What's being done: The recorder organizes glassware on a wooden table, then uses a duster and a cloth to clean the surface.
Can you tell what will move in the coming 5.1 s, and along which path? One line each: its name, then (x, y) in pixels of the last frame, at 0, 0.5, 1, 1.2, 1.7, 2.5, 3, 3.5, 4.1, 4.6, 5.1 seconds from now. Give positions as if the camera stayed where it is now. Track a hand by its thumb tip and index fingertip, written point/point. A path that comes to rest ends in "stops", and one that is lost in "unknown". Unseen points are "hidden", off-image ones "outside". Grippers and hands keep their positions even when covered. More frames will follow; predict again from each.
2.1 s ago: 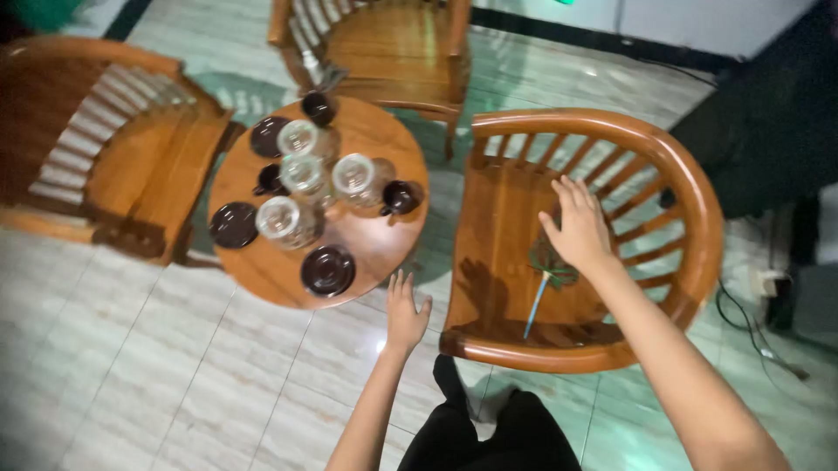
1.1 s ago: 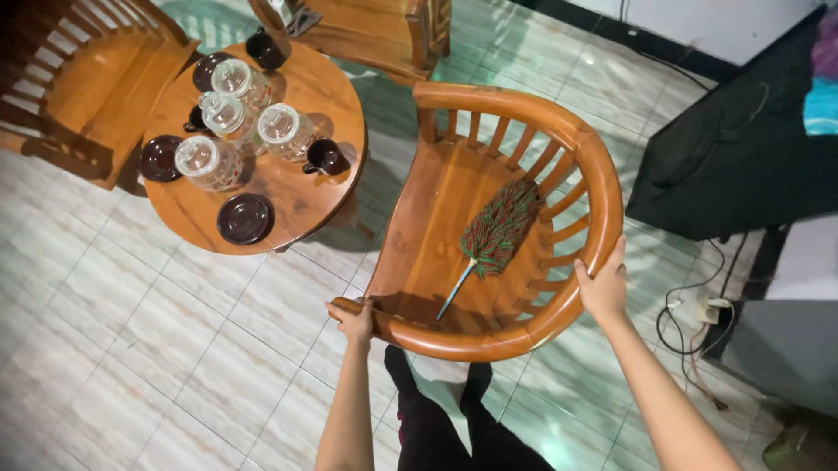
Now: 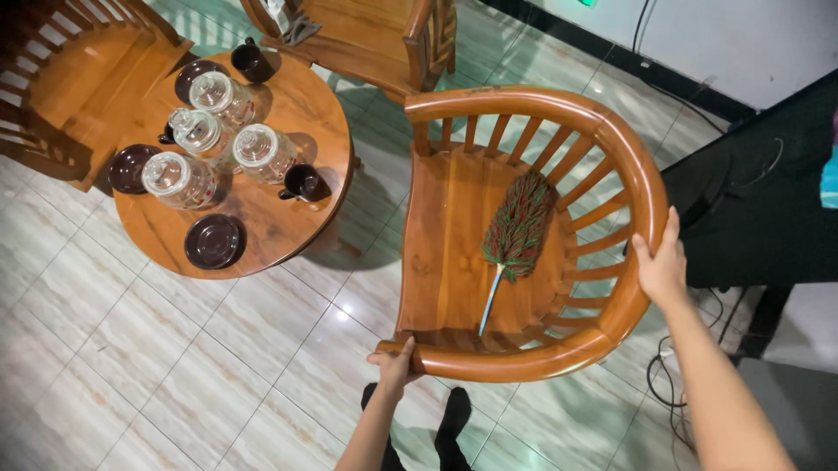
wooden armchair: (524, 238) (536, 230) (551, 232) stops
dark brown cup: (302, 182) (302, 182) (302, 182) (302, 182) (308, 198) (207, 239) (207, 248) (302, 249) (417, 191) (436, 170) (446, 180)
dark brown saucer: (215, 242) (215, 242) (215, 242) (215, 242) (215, 242) (211, 251) (222, 252) (292, 245) (415, 188) (435, 168) (444, 180)
left hand: (413, 339)/(391, 344) (424, 339)/(403, 349) (336, 323)/(337, 317) (296, 309)/(299, 303) (272, 293)/(278, 289) (256, 279)/(241, 279) (260, 279)/(245, 273) (300, 273)/(284, 263) (407, 213)/(394, 199) (420, 193)/(416, 181) (425, 204)/(426, 190)
right hand: (635, 237)/(678, 205) (643, 239)/(687, 203) (439, 228)/(436, 201) (370, 221)/(369, 191) (331, 222)/(336, 178) (238, 261)/(230, 225) (241, 263)/(235, 224) (342, 247)/(343, 240) (445, 201)/(444, 198) (459, 181)/(460, 178) (466, 192)/(468, 188)

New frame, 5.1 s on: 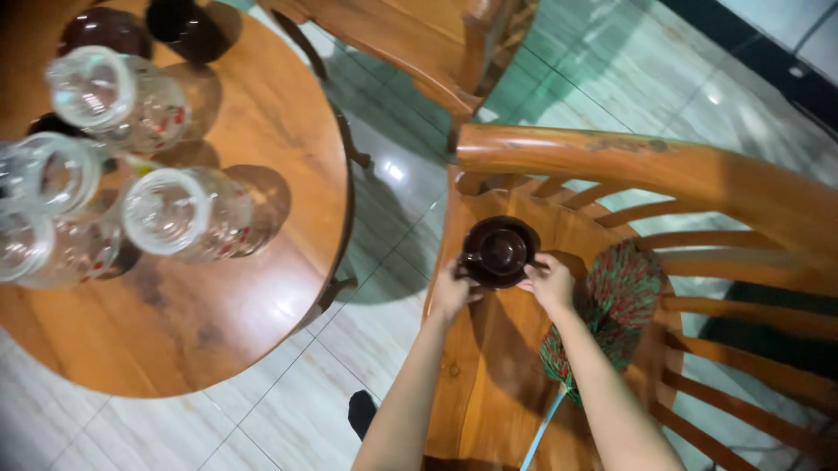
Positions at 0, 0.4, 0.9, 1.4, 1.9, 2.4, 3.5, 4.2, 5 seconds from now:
dark brown cup: (501, 250) (489, 283) stops
dark brown saucer: (500, 253) (493, 281) stops
dark brown cup: (52, 128) (52, 128) (52, 128) (103, 218) (186, 184) (81, 229) (31, 317) (374, 377) (467, 326)
dark brown saucer: (23, 252) (23, 252) (23, 252) (23, 252) (23, 252) (39, 245) outside (357, 421) (466, 328)
left hand: (467, 281)/(470, 254) (422, 314)/(425, 293) (202, 377)/(203, 361) (128, 324)/(132, 313) (155, 282)/(150, 270) (149, 248)/(147, 243) (35, 366)/(17, 343) (352, 405)/(333, 365) (443, 339)/(434, 312)
right hand: (526, 266)/(529, 256) (549, 300)/(546, 292) (281, 313)/(278, 304) (100, 241)/(63, 216) (191, 212)/(167, 166) (100, 251)/(56, 209) (79, 284)/(79, 268) (422, 367)/(418, 357) (496, 329)/(496, 323)

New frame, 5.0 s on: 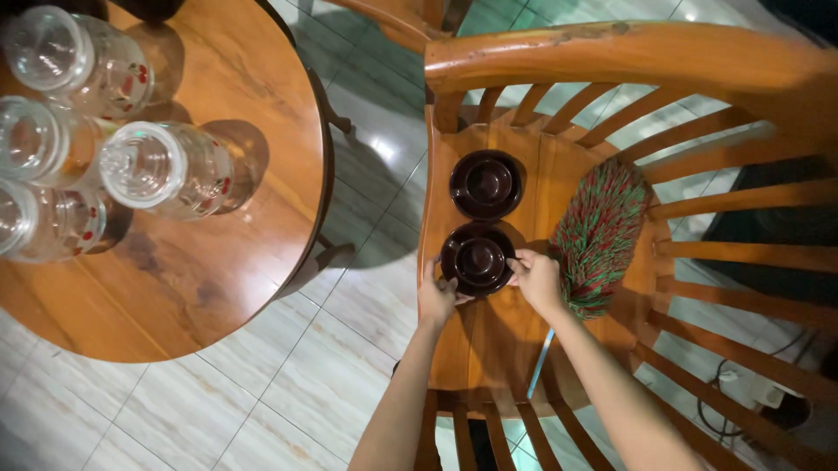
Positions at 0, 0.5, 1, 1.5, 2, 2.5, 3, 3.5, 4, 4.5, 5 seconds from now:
wooden armchair: (615, 249) (615, 249) (615, 249) (615, 249) (584, 279) (554, 275) (527, 325) (465, 387) (437, 435) (379, 456) (379, 456)
dark brown cup: (479, 259) (483, 260) (387, 370) stops
dark brown saucer: (478, 259) (482, 258) (389, 370) stops
left hand: (456, 279)/(442, 255) (452, 281)/(444, 260) (440, 320)/(424, 301) (429, 454)/(395, 440) (530, 470)/outside outside outside outside outside outside outside
right hand: (509, 259)/(509, 254) (513, 264)/(516, 258) (593, 256)/(586, 247) (818, 328)/(815, 302) outside (774, 285)/outside (753, 435)/(800, 362) outside outside outside outside/(722, 419)

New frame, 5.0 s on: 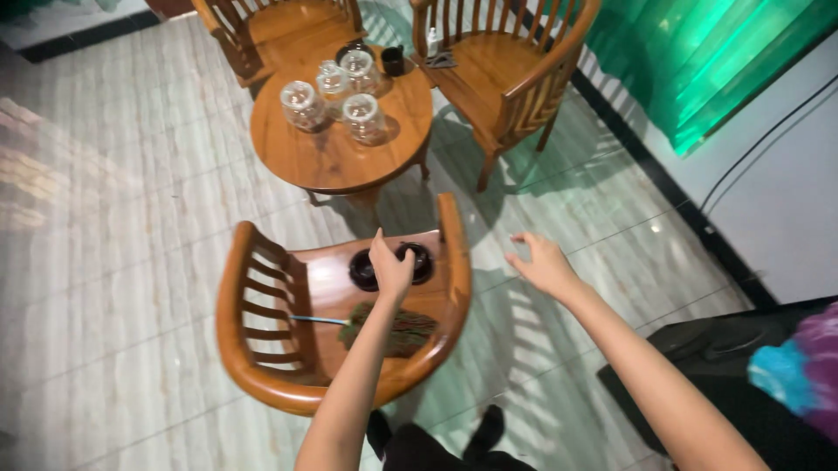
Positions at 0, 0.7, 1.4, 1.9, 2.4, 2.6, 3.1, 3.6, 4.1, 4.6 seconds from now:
dark brown cup: (393, 60) (393, 60) (393, 60) (393, 60) (402, 56) (406, 69) (371, 41) (363, 58) (367, 67) (356, 35)
dark brown saucer: (352, 54) (352, 54) (352, 54) (352, 54) (352, 54) (352, 54) (352, 54) (352, 54) (363, 60) (354, 29)
left hand: (409, 249)/(377, 228) (453, 187)/(426, 173) (431, 102)/(415, 101) (418, 92)/(410, 92) (410, 85)/(398, 102) (416, 89)/(398, 101) (380, 66)/(364, 68) (361, 83)/(356, 83) (356, 77)/(353, 92) (341, 42)/(341, 61)
right hand: (508, 256)/(515, 237) (544, 171)/(547, 146) (501, 66)/(498, 50) (450, 47)/(446, 40) (418, 63)/(412, 60) (412, 72)/(415, 70) (380, 45)/(385, 46) (372, 61)/(380, 62) (384, 71)/(379, 70) (376, 36)/(369, 34)

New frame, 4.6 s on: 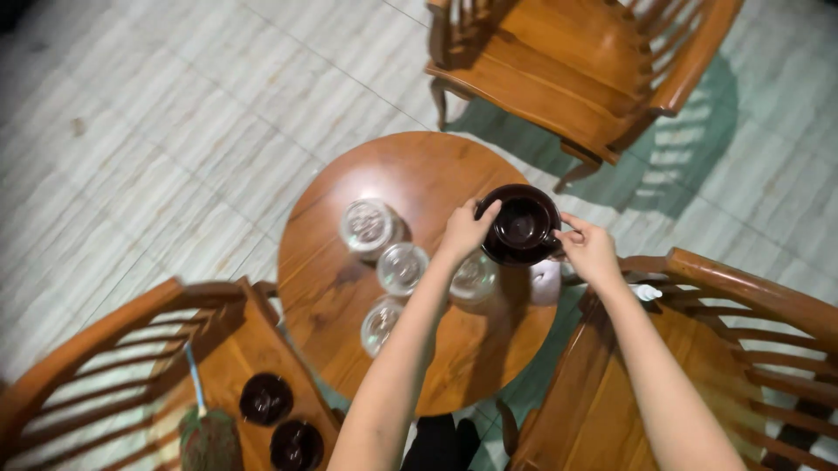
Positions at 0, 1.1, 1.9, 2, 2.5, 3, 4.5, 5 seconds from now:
red and green duster: (208, 438) (208, 438) (208, 438) (208, 438) (201, 467) (212, 445) (624, 405) (703, 394)
dark brown cup: (520, 222) (251, 387) (257, 354) (257, 355) (237, 350) stops
dark brown saucer: (519, 224) (247, 391) (256, 355) (257, 356) (238, 351) stops
left hand: (499, 202)/(484, 205) (220, 396)/(232, 388) (238, 363)/(249, 362) (240, 363)/(249, 364) (211, 410)/(199, 411) (229, 450)/(206, 452) (637, 460)/(617, 410) (643, 404)/(642, 362)
right hand: (558, 234)/(560, 214) (277, 360)/(270, 346) (277, 334)/(278, 325) (278, 334)/(277, 325) (256, 342)/(248, 336) (208, 455)/(200, 446) outside (652, 408)/(663, 405)

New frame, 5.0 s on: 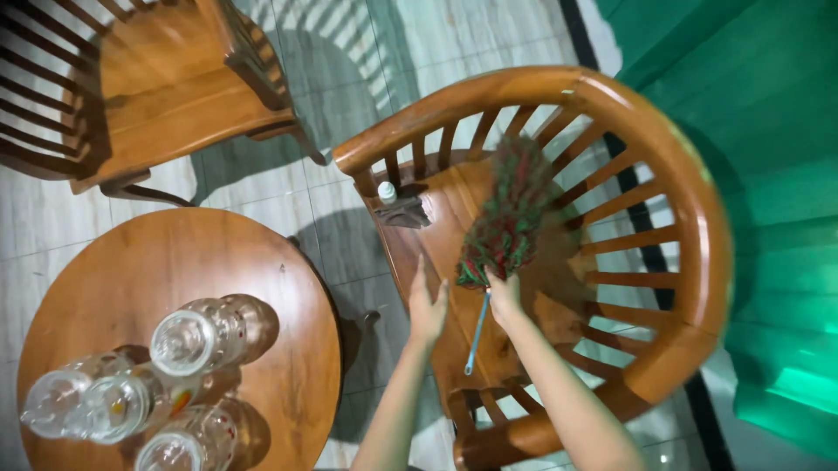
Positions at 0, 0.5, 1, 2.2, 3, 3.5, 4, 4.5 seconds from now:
lidded glass jar: (186, 445) (186, 445) (186, 445) (206, 426) outside outside outside outside
left hand: (448, 283)/(419, 254) (444, 283)/(425, 265) (390, 288)/(368, 270) (190, 436)/(192, 426) outside outside outside outside
right hand: (485, 266)/(492, 255) (490, 265)/(505, 257) (443, 266)/(460, 238) (232, 399)/(240, 364) outside outside outside outside

